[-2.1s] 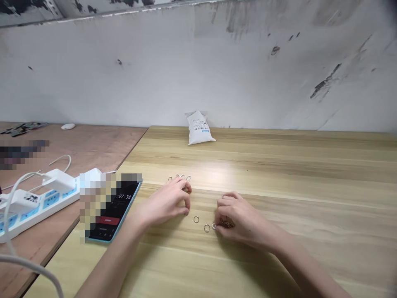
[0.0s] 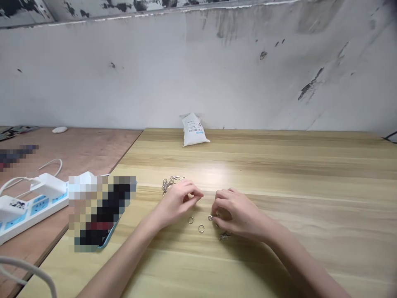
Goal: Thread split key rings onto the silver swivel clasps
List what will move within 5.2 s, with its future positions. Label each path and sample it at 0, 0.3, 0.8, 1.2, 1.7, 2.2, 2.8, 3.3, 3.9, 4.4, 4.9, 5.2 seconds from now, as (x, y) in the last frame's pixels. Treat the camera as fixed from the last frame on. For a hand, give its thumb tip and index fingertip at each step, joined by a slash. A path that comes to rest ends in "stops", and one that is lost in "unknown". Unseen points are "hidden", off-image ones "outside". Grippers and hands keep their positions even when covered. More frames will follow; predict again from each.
silver swivel clasp: (212, 218) (214, 215) (210, 207) (209, 201) (206, 198) (208, 193) (208, 193) (207, 193) (207, 194) (208, 193) (210, 187) (210, 189)
left hand: (199, 197)/(203, 201) (196, 194)/(207, 196) (203, 196)/(208, 193) (202, 196)/(205, 196) (202, 195)/(209, 190) (207, 194)/(211, 199) (201, 193)/(202, 196) (196, 193)/(198, 195) (200, 197)/(201, 200) (201, 195)/(203, 198) (203, 195)/(210, 194) (200, 193)/(207, 194)
right hand: (218, 216)/(216, 217) (222, 216)/(218, 218) (217, 208)/(212, 212) (211, 203)/(209, 205) (207, 198)/(204, 197) (208, 195)/(207, 198) (208, 195)/(206, 199) (211, 195)/(207, 196) (208, 196)/(209, 199) (209, 195)/(210, 197) (215, 191)/(214, 192) (213, 191)/(213, 194)

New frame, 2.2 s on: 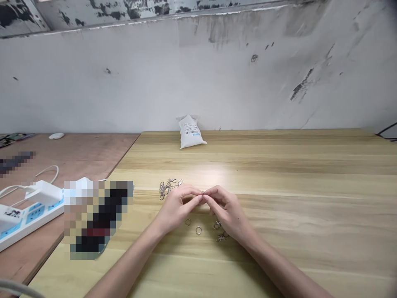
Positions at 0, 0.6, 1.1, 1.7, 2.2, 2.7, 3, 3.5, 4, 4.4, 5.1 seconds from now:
silver swivel clasp: (204, 195) (204, 195) (203, 195) (203, 196) (204, 195) (206, 189) (205, 191) (202, 196) (203, 197) (204, 197) (209, 189)
left hand: (203, 196)/(207, 201) (197, 195)/(198, 198) (193, 195)/(194, 198) (197, 199)/(198, 203) (198, 197)/(200, 200) (200, 197)/(206, 196) (197, 195)/(203, 196) (195, 192)/(196, 195) (197, 195)/(197, 199) stops
right hand: (205, 197)/(204, 200) (205, 197)/(203, 201) (207, 197)/(204, 198) (204, 198)/(206, 201) (204, 197)/(206, 199) (210, 192)/(211, 194) (209, 193)/(209, 196) (209, 195)/(206, 199) (210, 196)/(208, 200) (209, 197)/(206, 201) (212, 191)/(215, 195)

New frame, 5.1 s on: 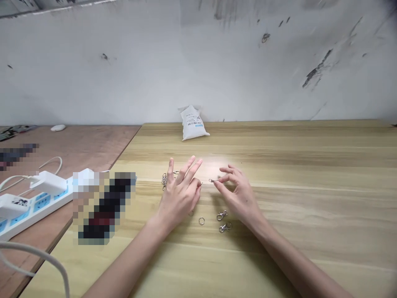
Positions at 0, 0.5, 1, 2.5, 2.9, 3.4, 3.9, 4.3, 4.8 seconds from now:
silver swivel clasp: (212, 180) (205, 187) (205, 188) (205, 189) (205, 190) (203, 192) (205, 186) stops
right hand: (215, 182)/(217, 187) (212, 186)/(210, 189) (211, 187)/(208, 190) (211, 188)/(209, 191) (211, 189)/(208, 191) (210, 190)/(210, 196) (209, 189)/(208, 192) (212, 186)/(212, 190) (214, 186)/(212, 190)

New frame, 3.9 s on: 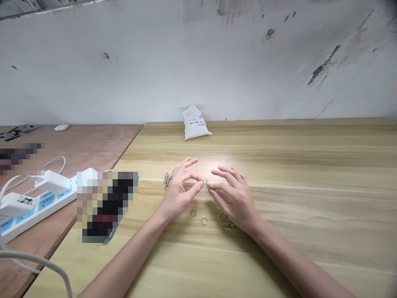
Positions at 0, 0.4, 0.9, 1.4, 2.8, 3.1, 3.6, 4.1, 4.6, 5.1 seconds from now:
split key ring: (205, 182) (208, 185) (203, 187) (204, 186) (184, 176) (184, 174) (184, 174) (184, 174) (184, 174) hidden
silver swivel clasp: (208, 186) (210, 186) (209, 187) (209, 187) (178, 179) (179, 176) (179, 176) (179, 176) (179, 176) hidden
split key ring: (193, 213) (193, 213) (193, 213) (193, 213) (193, 213) (195, 213) (189, 204) (188, 202) (199, 200) (200, 194)
silver swivel clasp: (223, 217) (223, 217) (223, 217) (223, 217) (222, 217) (219, 199) (213, 194) (212, 196) (209, 194) (206, 194)
left hand: (202, 182)/(202, 185) (204, 188)/(206, 183) (199, 185)/(201, 188) (202, 187)/(203, 189) (184, 185)/(184, 185) (194, 215)/(195, 216) (189, 205)/(188, 206) (189, 204)/(186, 204) (198, 201)/(195, 203) (198, 193)/(197, 196)
right hand: (212, 189)/(210, 192) (214, 186)/(215, 190) (216, 186)/(215, 190) (216, 187)/(216, 192) (224, 213)/(224, 207) (220, 198)/(219, 199) (218, 190)/(221, 199) (216, 191)/(219, 200) (215, 194)/(212, 200) (211, 194)/(205, 195)

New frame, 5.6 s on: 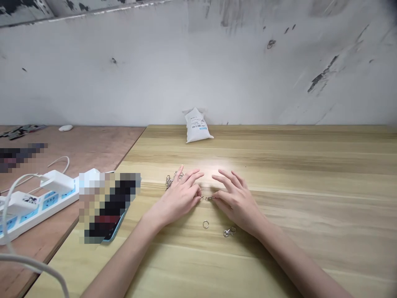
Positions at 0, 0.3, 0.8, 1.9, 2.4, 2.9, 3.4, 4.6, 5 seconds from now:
right hand: (214, 195)/(215, 199) (214, 194)/(214, 199) (216, 193)/(215, 198) (216, 194)/(215, 199) (216, 194)/(214, 199) (217, 194)/(214, 199) (216, 193)/(213, 197) (219, 189)/(213, 191) (214, 193)/(209, 193)

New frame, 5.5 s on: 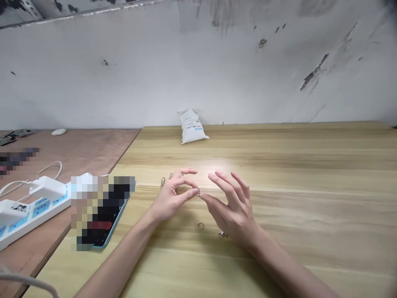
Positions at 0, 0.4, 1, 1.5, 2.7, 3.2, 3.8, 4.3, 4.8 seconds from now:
split key ring: (198, 193) (200, 196) (200, 196) (201, 193) (184, 180) (183, 178) (183, 178) (183, 178) hidden
silver swivel clasp: (200, 196) (203, 195) (202, 197) (204, 197) (178, 181) (178, 181) (178, 181) (178, 181) hidden
split key ring: (200, 226) (200, 226) (200, 226) (200, 226) (200, 226) (201, 228) (205, 208) (204, 195) (205, 195)
silver swivel clasp: (223, 234) (223, 234) (223, 234) (223, 234) (223, 234) (223, 234) (214, 215) (207, 195) (208, 194)
left hand: (197, 190)/(197, 193) (198, 196)/(202, 193) (196, 193)/(198, 197) (198, 192)/(199, 193) (183, 183)/(185, 185) (199, 231)/(202, 224) (204, 209)/(203, 212) (205, 195)/(204, 201) (205, 197)/(207, 199)
right hand: (212, 195)/(205, 197) (211, 193)/(205, 193) (209, 196)/(202, 195) (213, 194)/(206, 195) (212, 200)/(209, 201) (233, 234)/(232, 234) (222, 218)/(223, 225) (206, 199)/(207, 204) (207, 197)/(208, 202)

